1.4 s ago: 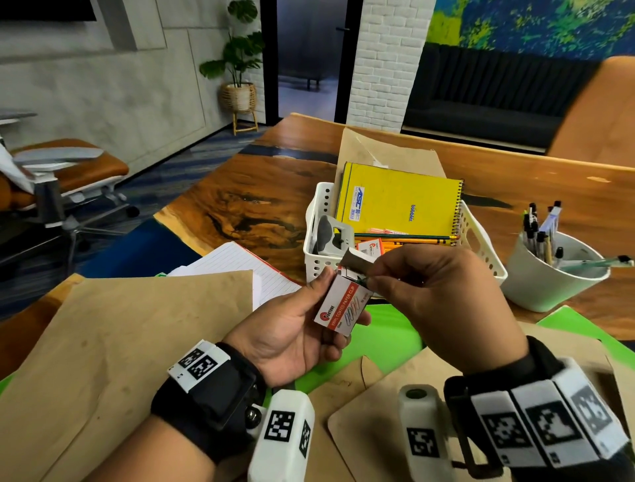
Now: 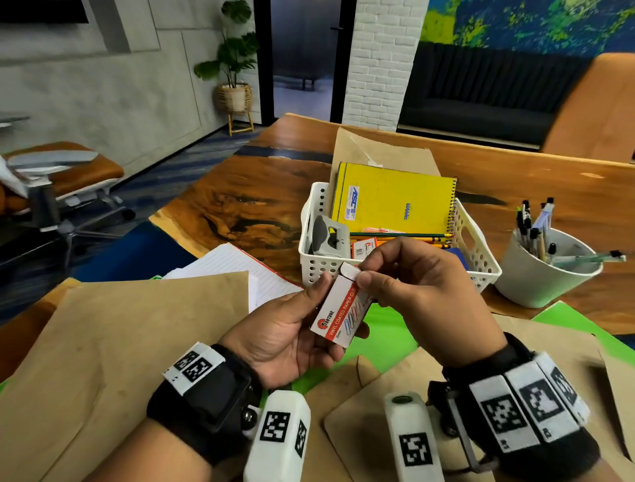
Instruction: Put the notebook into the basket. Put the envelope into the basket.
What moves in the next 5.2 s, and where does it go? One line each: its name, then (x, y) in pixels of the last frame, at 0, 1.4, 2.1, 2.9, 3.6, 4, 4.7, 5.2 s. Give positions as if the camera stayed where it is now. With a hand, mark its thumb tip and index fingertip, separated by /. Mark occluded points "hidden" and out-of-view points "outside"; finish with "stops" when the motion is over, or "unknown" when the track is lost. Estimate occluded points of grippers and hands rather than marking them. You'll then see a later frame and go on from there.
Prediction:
small red and white paper clip box: (342, 309) (424, 251) stops
pair of orange pencils: hidden outside outside (410, 203) (441, 243) stops
white marker with black cap: hidden outside outside (443, 308) (454, 265) (406, 224) (399, 236) (399, 236)
brown envelope: (372, 422) (372, 422) (372, 422) (372, 422) (372, 422) (372, 422) outside (425, 471)
left hand: (333, 274)/(364, 304) (318, 253)/(341, 263) outside (383, 199)/(381, 194) (440, 268)/(455, 263) (422, 228)/(422, 218) (359, 456)/(350, 399) (296, 353)/(302, 332)
right hand: (360, 278)/(369, 277) (432, 259)/(430, 222) outside (466, 301)/(461, 296) (487, 281)/(475, 280) (474, 289)/(468, 286) outside outside

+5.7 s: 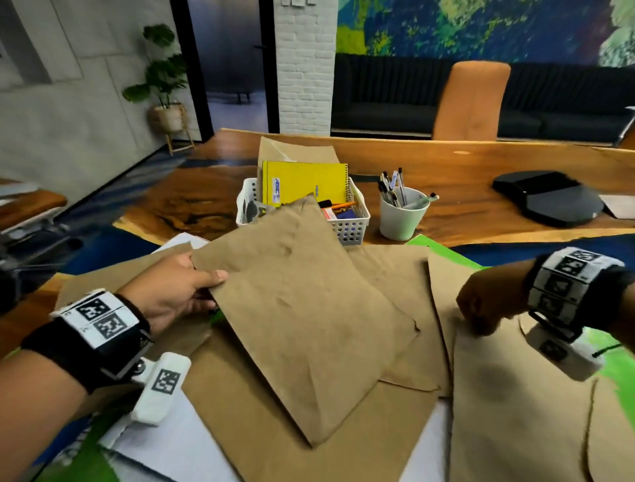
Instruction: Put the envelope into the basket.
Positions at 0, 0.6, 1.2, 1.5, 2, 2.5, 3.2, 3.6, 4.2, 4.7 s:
brown envelope: (303, 313) (272, 230) (241, 146) (359, 222) (392, 215) (344, 301) (340, 300) (325, 213) (339, 255) hidden
brown envelope with curved flap: (526, 407) (338, 317) (286, 252) (211, 238) (247, 253) (245, 270) (227, 261) (242, 243) (258, 217) (207, 108)
left hand: (228, 272)/(229, 260) (269, 200)/(297, 213) (216, 224)/(226, 215) (151, 228)/(165, 217) (189, 247)/(198, 237) (185, 257)/(193, 246) (162, 253)/(166, 242) (183, 233)/(185, 224) (208, 208)/(206, 194) (180, 151)/(179, 148)
right hand: (485, 337)/(473, 329) (298, 194)/(290, 188) (351, 232)/(341, 214) (393, 217)/(383, 200) (380, 254)/(375, 254) (343, 232)/(334, 230) (324, 235)/(322, 234) (338, 209)/(332, 196) (313, 197)/(312, 194) (322, 144)/(325, 150)

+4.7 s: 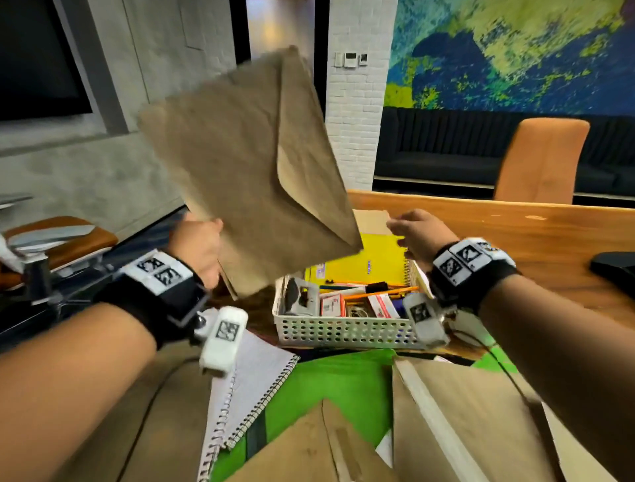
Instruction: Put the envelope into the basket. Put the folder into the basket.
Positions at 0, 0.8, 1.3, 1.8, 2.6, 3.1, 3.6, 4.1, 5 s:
brown envelope with curved flap: (253, 174) (326, 163) (370, 156) (360, 228) (360, 308) (352, 294) (351, 286) hidden hidden
brown envelope with tape strips: (373, 223) (353, 202) (363, 209) (362, 252) hidden hidden hidden hidden hidden
plain brown envelope: (149, 417) (149, 417) (149, 417) (149, 417) (86, 477) (94, 446) (276, 120) (366, 268) (397, 354)
yellow spiral notebook: (365, 262) (356, 258) (358, 263) (356, 281) hidden hidden hidden hidden hidden
green spiral notebook: (216, 422) (216, 422) (216, 422) (216, 422) (216, 422) (216, 422) (216, 422) (216, 422) (144, 389)
right hand: (383, 221)/(386, 227) (397, 246)/(385, 226) (393, 237)/(409, 203) (405, 245)/(430, 219) (420, 358)/(432, 318) (423, 331)/(416, 297) (416, 295)/(413, 283) (416, 277)/(414, 263) (436, 356)/(446, 321)

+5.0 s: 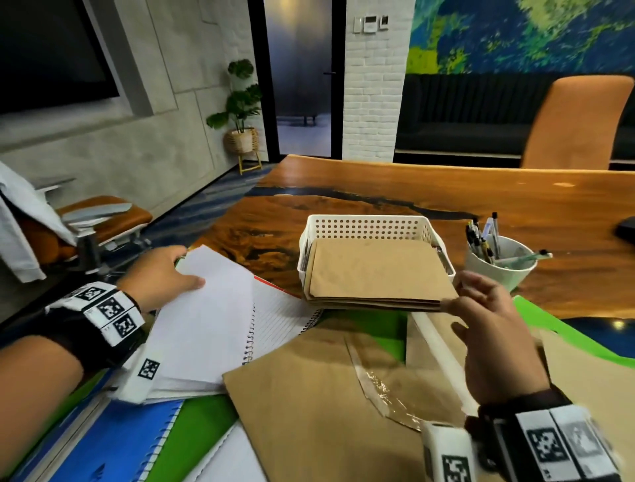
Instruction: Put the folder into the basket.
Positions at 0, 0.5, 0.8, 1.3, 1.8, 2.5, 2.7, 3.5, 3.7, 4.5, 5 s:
plain brown envelope: (377, 268) (377, 268) (377, 268) (377, 268) (377, 268) (377, 268) (377, 268) (377, 268) (377, 268) (377, 268) (351, 243)
green spiral notebook: (198, 323) (283, 269) (359, 294) (360, 331) (362, 328) (362, 318) (358, 296) (379, 300) (348, 317) (303, 289) (242, 183)
left hand: (205, 281)/(199, 270) (259, 236)/(250, 201) (315, 325)/(331, 297) (335, 333)/(353, 306) (352, 338)/(346, 293) (308, 317)/(333, 299) (253, 299)/(274, 266) (294, 308)/(327, 296) (317, 326)/(334, 314) (270, 306)/(287, 283) (219, 197)/(224, 181)
right hand: (444, 299)/(455, 270) (340, 316)/(370, 260) (403, 316)/(402, 285) (333, 392)/(365, 324) (359, 385)/(369, 324) (409, 353)/(390, 313) (460, 298)/(448, 276) (424, 307)/(402, 256) (386, 310)/(380, 274) (342, 338)/(338, 266) (400, 254)/(382, 239)

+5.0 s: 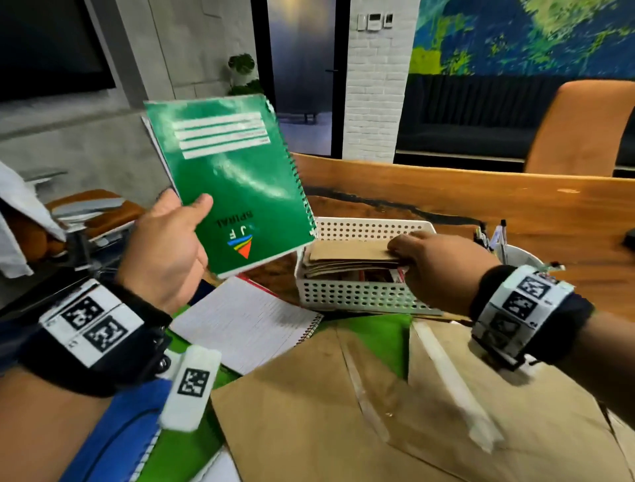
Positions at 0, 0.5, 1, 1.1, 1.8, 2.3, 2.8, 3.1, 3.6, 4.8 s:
brown envelope with tape strips: hidden (373, 200) (380, 189) (379, 188) (390, 185) (382, 177) (379, 162) (374, 161) (383, 221) hidden
plain brown envelope: (352, 250) hidden hidden hidden hidden hidden hidden hidden hidden (408, 327)
yellow spiral notebook: hidden (380, 251) (380, 251) (380, 251) (380, 251) (410, 249) (399, 217) (391, 254) stops
green spiral notebook: (233, 184) (244, 103) (272, 100) (282, 107) (318, 143) (408, 245) (406, 201) (390, 200) hidden hidden
blue spiral notebook: (114, 432) (114, 432) (114, 432) (114, 432) (114, 432) (114, 432) (114, 432) (114, 432) (114, 432) (120, 461)
left hand: (209, 198)/(215, 180) (226, 133)/(224, 113) (246, 134)/(234, 142) (257, 132)/(252, 138) (284, 162)/(281, 149) (388, 249)/(390, 241) (360, 206)/(367, 192) (351, 201)/(352, 189) (282, 301)/(284, 295) (143, 476)/(147, 396)
right hand: (404, 264)/(385, 247) (412, 165)/(422, 158) (434, 143)/(422, 138) (432, 143)/(419, 138) (423, 135)/(420, 141) (425, 139)/(421, 138) (432, 136)/(421, 129) (432, 149)/(433, 112) (410, 278)/(421, 265) (387, 396)/(389, 385)

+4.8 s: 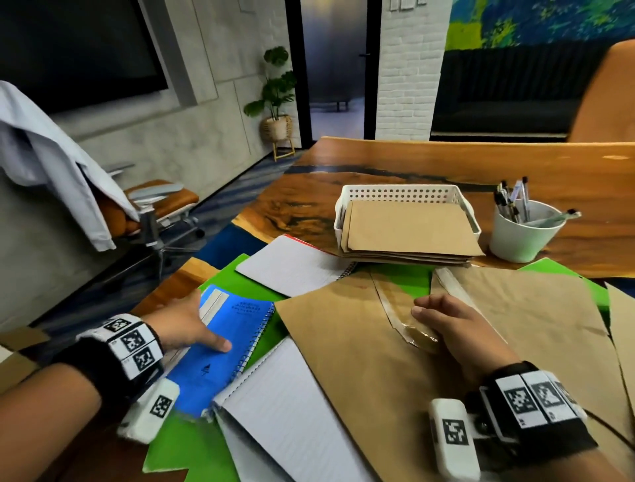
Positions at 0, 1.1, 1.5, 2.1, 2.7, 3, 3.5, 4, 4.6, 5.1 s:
brown envelope with tape strips: hidden hidden hidden (429, 182) (398, 158) (401, 142) (398, 169) hidden hidden hidden
plain brown envelope: (409, 228) (409, 228) (409, 228) hidden hidden hidden hidden (394, 198) (406, 209) (406, 209)
yellow spiral notebook: (409, 182) (409, 182) (409, 182) (409, 182) (409, 182) (414, 176) (406, 210) hidden hidden hidden
blue spiral notebook: (213, 348) (335, 239) (326, 221) (379, 126) (406, 199) (415, 167) (402, 199) hidden hidden hidden
green folder: (203, 437) (203, 437) (203, 437) (203, 437) (203, 437) (203, 437) (203, 437) (206, 334) (212, 298) (214, 167)
open lined notebook with red edge: (295, 266) (295, 266) (295, 266) (295, 266) (295, 266) (295, 266) (295, 266) (295, 266) (295, 240) (309, 221)
left hand: (230, 356)/(226, 313) (310, 220)/(292, 164) (290, 236)/(300, 222) (325, 145)/(342, 127) (380, 228)/(383, 205) (377, 180)/(381, 175) (335, 200)/(330, 186) (243, 291)/(215, 267) (236, 240)/(229, 228) (236, 139)/(233, 116)
right hand: (410, 309)/(412, 303) (355, 253)/(355, 233) (388, 291)/(401, 228) (448, 137)/(454, 138) (455, 124)/(442, 126) (455, 126)/(445, 129) (451, 144)/(448, 148) (431, 221)/(433, 216) (364, 344)/(350, 295) (378, 361)/(356, 310)

